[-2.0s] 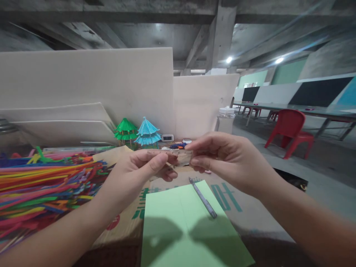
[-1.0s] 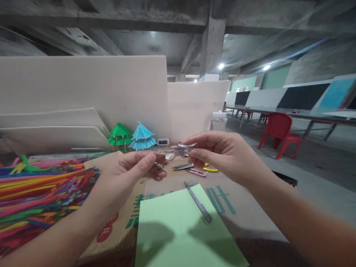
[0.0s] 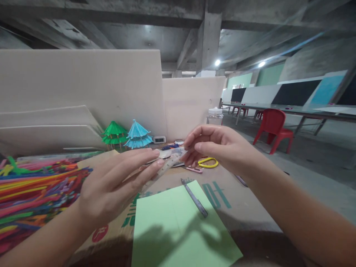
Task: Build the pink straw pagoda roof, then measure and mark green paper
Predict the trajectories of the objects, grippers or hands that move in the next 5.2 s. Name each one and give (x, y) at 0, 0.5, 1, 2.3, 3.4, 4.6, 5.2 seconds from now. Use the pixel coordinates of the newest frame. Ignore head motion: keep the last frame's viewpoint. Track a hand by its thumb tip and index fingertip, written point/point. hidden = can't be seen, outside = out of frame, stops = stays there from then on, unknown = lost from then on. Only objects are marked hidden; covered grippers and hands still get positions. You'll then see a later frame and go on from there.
clear plastic triangle ruler: (167, 162) (167, 166) (164, 155) (165, 153) (162, 155) (166, 159) (157, 155)
left hand: (147, 176)/(161, 166) (159, 166)/(161, 163) (152, 160)/(154, 157) (144, 158)/(155, 158) (147, 156)/(152, 159) (152, 165)/(159, 165) (150, 154)/(152, 158)
right hand: (188, 153)/(188, 148) (178, 158)/(182, 152) (178, 152)/(180, 148) (189, 148)/(189, 141) (200, 135)/(190, 133) (195, 151)/(188, 162) (202, 129)/(195, 129)

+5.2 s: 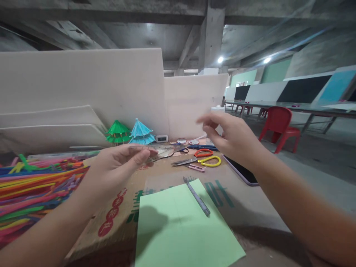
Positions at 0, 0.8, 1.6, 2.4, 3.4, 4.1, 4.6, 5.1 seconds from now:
clear plastic triangle ruler: (160, 152) (164, 156) (161, 151) (165, 151) (165, 151) (165, 151) (172, 170) (168, 175)
left hand: (153, 151)/(155, 155) (156, 156)/(160, 155) (152, 146)/(152, 150) (157, 151)/(158, 154) (158, 151)/(159, 155) (159, 152)/(160, 155) (171, 160)/(177, 174) (166, 168)/(162, 185)
right hand: (205, 127)/(198, 126) (186, 151)/(187, 153) (184, 148)/(181, 138) (178, 153)/(175, 141) (176, 155)/(174, 138) (175, 155)/(171, 139) (169, 162)/(169, 166) (170, 164)/(171, 160)

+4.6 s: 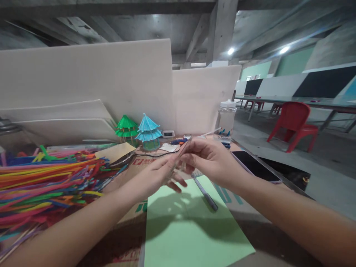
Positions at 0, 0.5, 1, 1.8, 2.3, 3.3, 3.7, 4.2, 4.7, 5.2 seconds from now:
clear plastic triangle ruler: (181, 165) (177, 170) (179, 166) (177, 168) (180, 172) (179, 170) (178, 177) (178, 172) stops
left hand: (180, 155)/(185, 168) (175, 163)/(170, 179) (177, 168)/(168, 180) (175, 161)/(168, 177) (176, 173)/(168, 185) (175, 171)/(165, 185) (175, 171)/(163, 184) (174, 169)/(164, 182) (174, 170)/(163, 182) (176, 168)/(166, 182)
right hand: (178, 157)/(178, 160) (179, 159)/(181, 155) (180, 158)/(187, 156) (178, 157)/(180, 157) (191, 167)/(186, 168) (184, 168)/(184, 165) (189, 164)/(186, 165) (176, 161)/(182, 164) (181, 157)/(186, 160) (184, 167)/(179, 161)

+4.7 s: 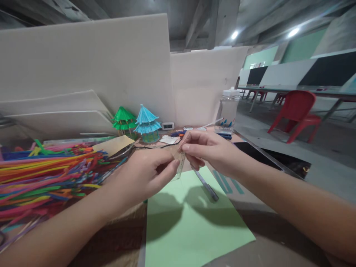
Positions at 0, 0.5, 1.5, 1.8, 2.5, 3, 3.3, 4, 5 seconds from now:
left hand: (174, 162)/(162, 175) (176, 160)/(165, 174) (175, 159)/(166, 174) (178, 164)/(167, 177) (176, 155)/(174, 164) (174, 154)/(173, 163) (176, 156)/(174, 166) (175, 159)/(176, 168) (177, 165)/(175, 173)
right hand: (181, 148)/(186, 151) (184, 158)/(179, 152) (184, 157)/(183, 153) (188, 162)/(188, 161) (183, 148)/(185, 156) (184, 152)/(181, 152) (183, 154)/(180, 154) (180, 156)/(182, 157) (182, 157)/(184, 157)

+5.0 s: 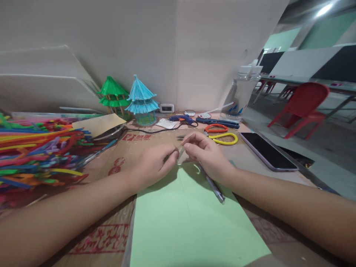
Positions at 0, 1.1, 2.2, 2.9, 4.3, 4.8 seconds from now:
left hand: (176, 153)/(172, 163) (176, 150)/(171, 163) (177, 158)/(174, 166) (177, 154)/(171, 165) (183, 157)/(178, 163) (180, 155)/(175, 166)
right hand: (182, 145)/(185, 144) (177, 149)/(180, 148) (187, 151)/(188, 149) (181, 142)/(186, 149) (183, 145)/(189, 152) (186, 153)/(187, 149)

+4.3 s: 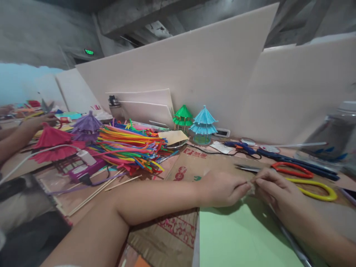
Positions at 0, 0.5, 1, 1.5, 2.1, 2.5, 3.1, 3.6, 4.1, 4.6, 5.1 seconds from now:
clear plastic triangle ruler: (251, 187) (251, 188) (250, 187) (249, 186) (250, 186) (248, 185) (243, 182) (248, 187) (251, 187) (249, 187) (249, 189)
left hand: (253, 190)/(241, 194) (248, 186)/(239, 196) (247, 183)/(237, 193) (247, 184)/(236, 194) (245, 186)/(234, 193) (245, 187)/(234, 193) (243, 174)/(236, 186) (246, 183)/(236, 192) (247, 185)/(235, 194) stops
right hand: (253, 178)/(258, 187) (257, 188)/(258, 184) (252, 175)/(256, 182) (256, 176)/(253, 176) (262, 183)/(254, 180) (260, 185)/(253, 180) (254, 171)/(250, 178) (249, 177)/(252, 179) (259, 171)/(256, 184) (250, 176)/(254, 186) (253, 185)/(253, 186)

